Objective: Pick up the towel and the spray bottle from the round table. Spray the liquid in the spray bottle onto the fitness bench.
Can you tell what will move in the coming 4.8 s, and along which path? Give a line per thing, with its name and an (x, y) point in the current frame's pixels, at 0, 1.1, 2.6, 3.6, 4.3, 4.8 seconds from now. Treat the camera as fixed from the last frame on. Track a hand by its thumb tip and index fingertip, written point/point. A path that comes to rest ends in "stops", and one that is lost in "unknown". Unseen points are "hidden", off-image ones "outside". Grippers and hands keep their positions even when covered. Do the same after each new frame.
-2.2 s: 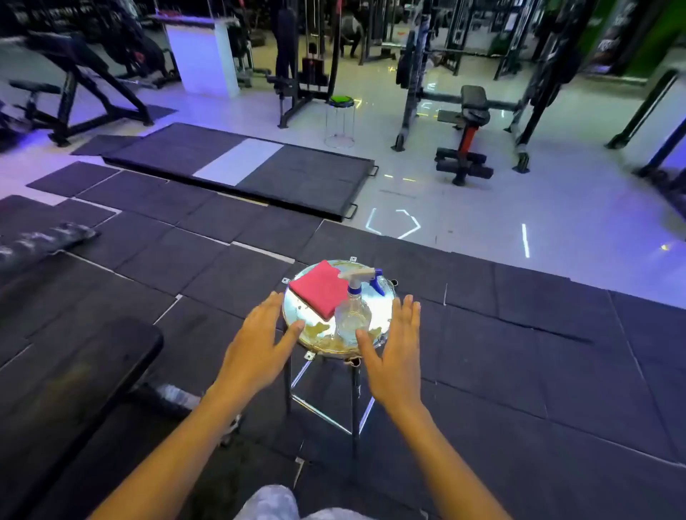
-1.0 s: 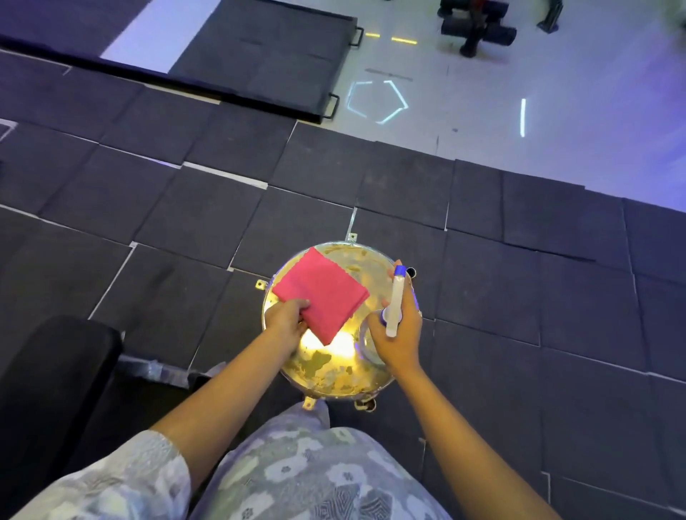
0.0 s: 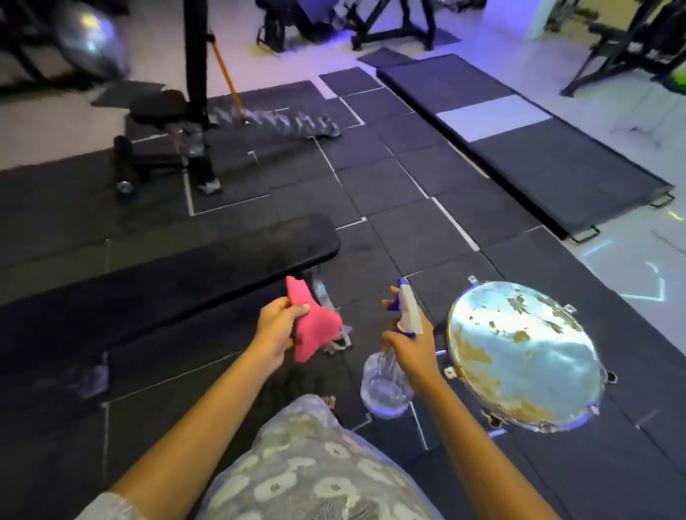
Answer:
pink towel: (312, 321) (165, 259) (164, 287) (164, 287) (161, 289) (168, 290)
clear spray bottle with white and blue trigger: (394, 356) (222, 241) (264, 244) (262, 278) (176, 238) (157, 243)
left hand: (308, 309)/(308, 305) (156, 256)/(153, 250) (254, 252)/(253, 241) (232, 272)/(232, 263) (165, 278)/(165, 275) (160, 289)/(145, 284)
right hand: (385, 338)/(392, 288) (217, 237)/(203, 221) (263, 244)/(253, 237) (255, 276)/(257, 272) (176, 241)/(167, 226) (153, 245)/(151, 232)

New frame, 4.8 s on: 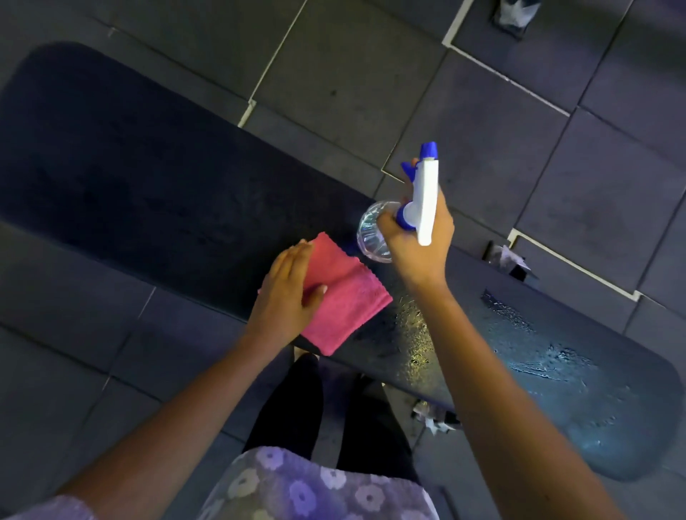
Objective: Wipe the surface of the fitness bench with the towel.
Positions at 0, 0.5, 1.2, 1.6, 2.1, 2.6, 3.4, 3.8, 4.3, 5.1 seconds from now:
pink towel: (332, 293) (334, 299) (465, 317) (461, 294) (455, 284) (480, 283) (545, 326) (542, 319) (673, 398) (624, 449)
clear spray bottle with white and blue trigger: (398, 222) (382, 222) stops
left hand: (324, 288)/(309, 247) (324, 287)/(296, 289) (438, 317)/(435, 272) (399, 331)/(397, 298) (395, 321)/(387, 283) (438, 332)/(427, 292) (482, 353)/(479, 316) (499, 358)/(496, 316) (544, 393)/(545, 352) (507, 388)/(514, 351)
right hand: (385, 218)/(408, 174) (344, 313)/(386, 295) (500, 322)/(516, 316) (442, 305)/(463, 267) (414, 301)/(431, 253) (457, 299)/(477, 263) (525, 328)/(539, 292) (521, 336)/(538, 300) (647, 404)/(677, 381) (635, 445)/(641, 434)

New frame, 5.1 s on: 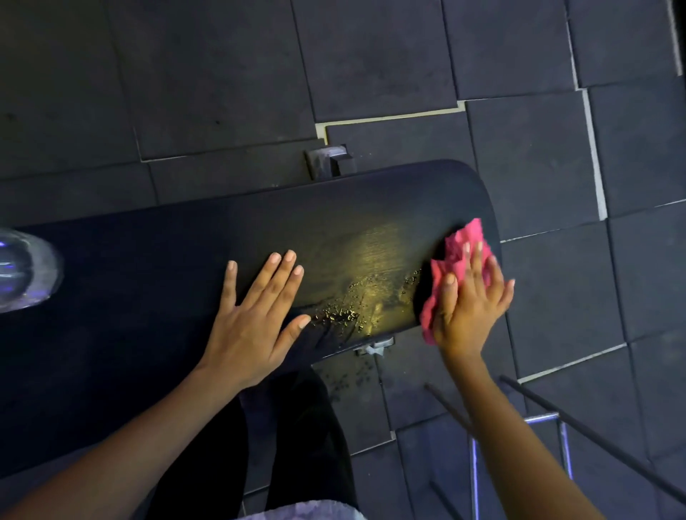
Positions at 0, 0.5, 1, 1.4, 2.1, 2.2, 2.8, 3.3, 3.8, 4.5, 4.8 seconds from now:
pink towel: (457, 274) (442, 270) (295, 295) (330, 241) (146, 301) (131, 270) (124, 263) (123, 394) (114, 266) (143, 357) (230, 263)
left hand: (303, 313)/(295, 268) (289, 308)/(275, 262) (189, 329)/(171, 285) (165, 338)/(146, 296) (86, 356)/(76, 316) (80, 355)/(69, 316) (68, 356)/(63, 316) (40, 366)/(55, 321) (39, 364)/(52, 320) (74, 390)/(80, 345) (90, 387)/(86, 343)
right hand: (453, 267)/(466, 247) (412, 275)/(449, 243) (289, 302)/(287, 247) (317, 257)/(326, 211) (197, 285)/(156, 285) (168, 239)/(148, 215) (126, 299)/(130, 233) (119, 404)/(99, 367) (108, 292)/(109, 237) (202, 318)/(147, 307) (219, 283)/(225, 229)

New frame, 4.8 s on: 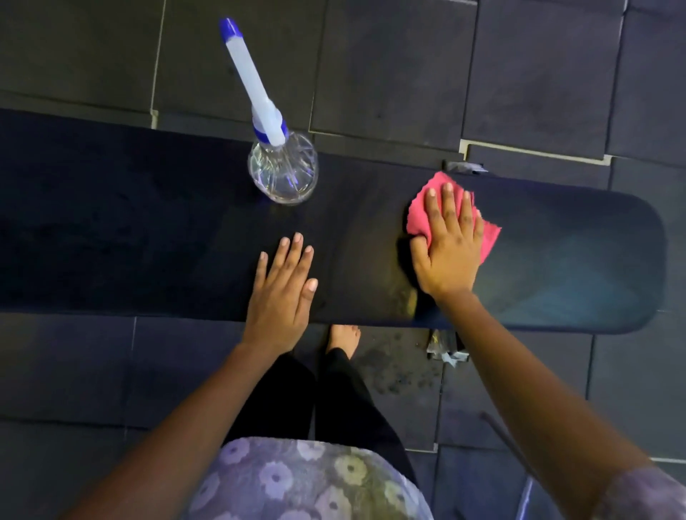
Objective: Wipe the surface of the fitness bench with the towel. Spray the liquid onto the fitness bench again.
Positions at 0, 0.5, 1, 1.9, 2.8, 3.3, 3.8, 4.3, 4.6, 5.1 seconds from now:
pink towel: (449, 220) (328, 312) (375, 253) (324, 251) (332, 242) (338, 241) (330, 247) stops
clear spray bottle with white and blue trigger: (277, 148) (277, 148) (277, 148) (277, 148) (277, 148) (277, 148) (278, 145) (260, 165) (239, 173) (193, 267)
left hand: (311, 278)/(308, 246) (285, 271)/(293, 246) (256, 275)/(262, 240) (226, 250)/(233, 222) (242, 258)/(246, 227) (251, 258)/(250, 224) (228, 241)/(231, 219) (209, 247)/(221, 220) (203, 246)/(215, 219) (170, 238)/(184, 206)
right hand: (419, 235)/(433, 196) (310, 332)/(303, 295) (347, 249)/(388, 222) (306, 247)/(336, 218) (312, 233)/(352, 202) (300, 230)/(348, 202) (269, 157)/(285, 134) (237, 151)/(297, 110) (226, 158)/(238, 110) (190, 232)/(179, 236)

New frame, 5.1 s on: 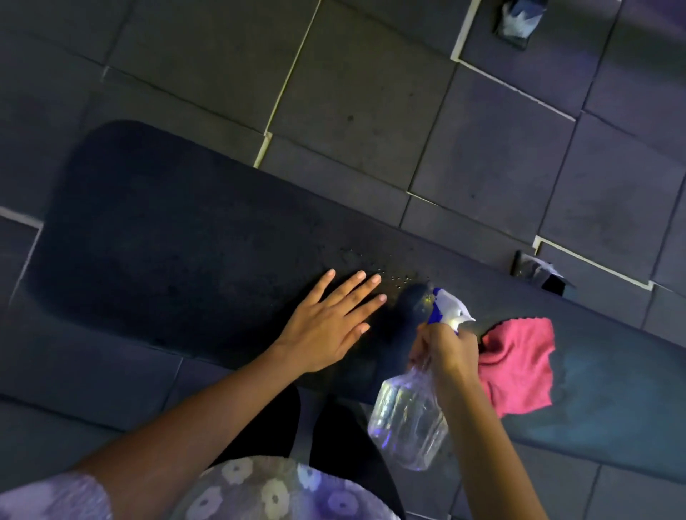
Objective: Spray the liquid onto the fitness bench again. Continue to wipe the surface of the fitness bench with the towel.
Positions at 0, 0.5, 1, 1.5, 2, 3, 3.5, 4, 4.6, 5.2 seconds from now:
clear spray bottle with white and blue trigger: (424, 381) (291, 297) (201, 330) (313, 372) (396, 458) (553, 307) (546, 310) (533, 298) (538, 302) (538, 302)
left hand: (362, 322)/(377, 292) (220, 228)/(220, 194) (113, 249)/(94, 216) (251, 328)/(256, 290) (302, 355)/(303, 317) (396, 342)/(403, 308) (398, 342)/(403, 307) (395, 342)/(403, 307) (441, 367)/(443, 357) (472, 398)/(482, 387)
right hand: (420, 342)/(413, 346) (260, 260)/(256, 270) (152, 313)/(151, 310) (279, 340)/(283, 345) (367, 426)/(362, 422) (555, 296)/(617, 267) (550, 298)/(603, 267) (537, 289)/(578, 270) (463, 400)/(486, 393) (520, 422)/(505, 423)

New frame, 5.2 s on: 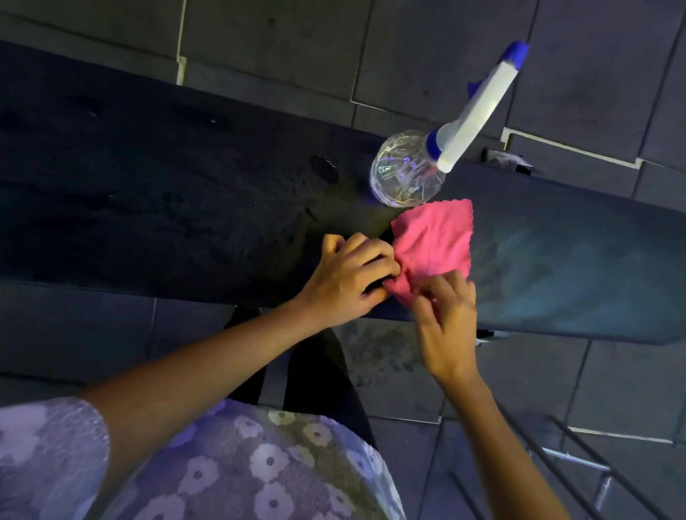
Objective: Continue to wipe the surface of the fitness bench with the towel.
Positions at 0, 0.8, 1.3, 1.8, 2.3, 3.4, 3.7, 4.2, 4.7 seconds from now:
pink towel: (431, 249) (296, 215) (319, 171) (320, 172) (308, 164) (326, 177) (330, 176) (250, 146) (51, 79)
left hand: (384, 284)/(392, 271) (269, 189)/(278, 169) (268, 214)/(282, 203) (178, 174)/(178, 137) (149, 173)/(142, 133) (147, 172)/(147, 136) (151, 175)/(146, 136) (16, 164)/(24, 131) outside
right hand: (423, 295)/(415, 301) (302, 223)/(319, 220) (325, 238)/(319, 209) (271, 158)/(326, 121) (266, 166)/(316, 131) (290, 165)/(334, 127) (306, 157)/(340, 129) (208, 120)/(262, 102) outside/(23, 33)

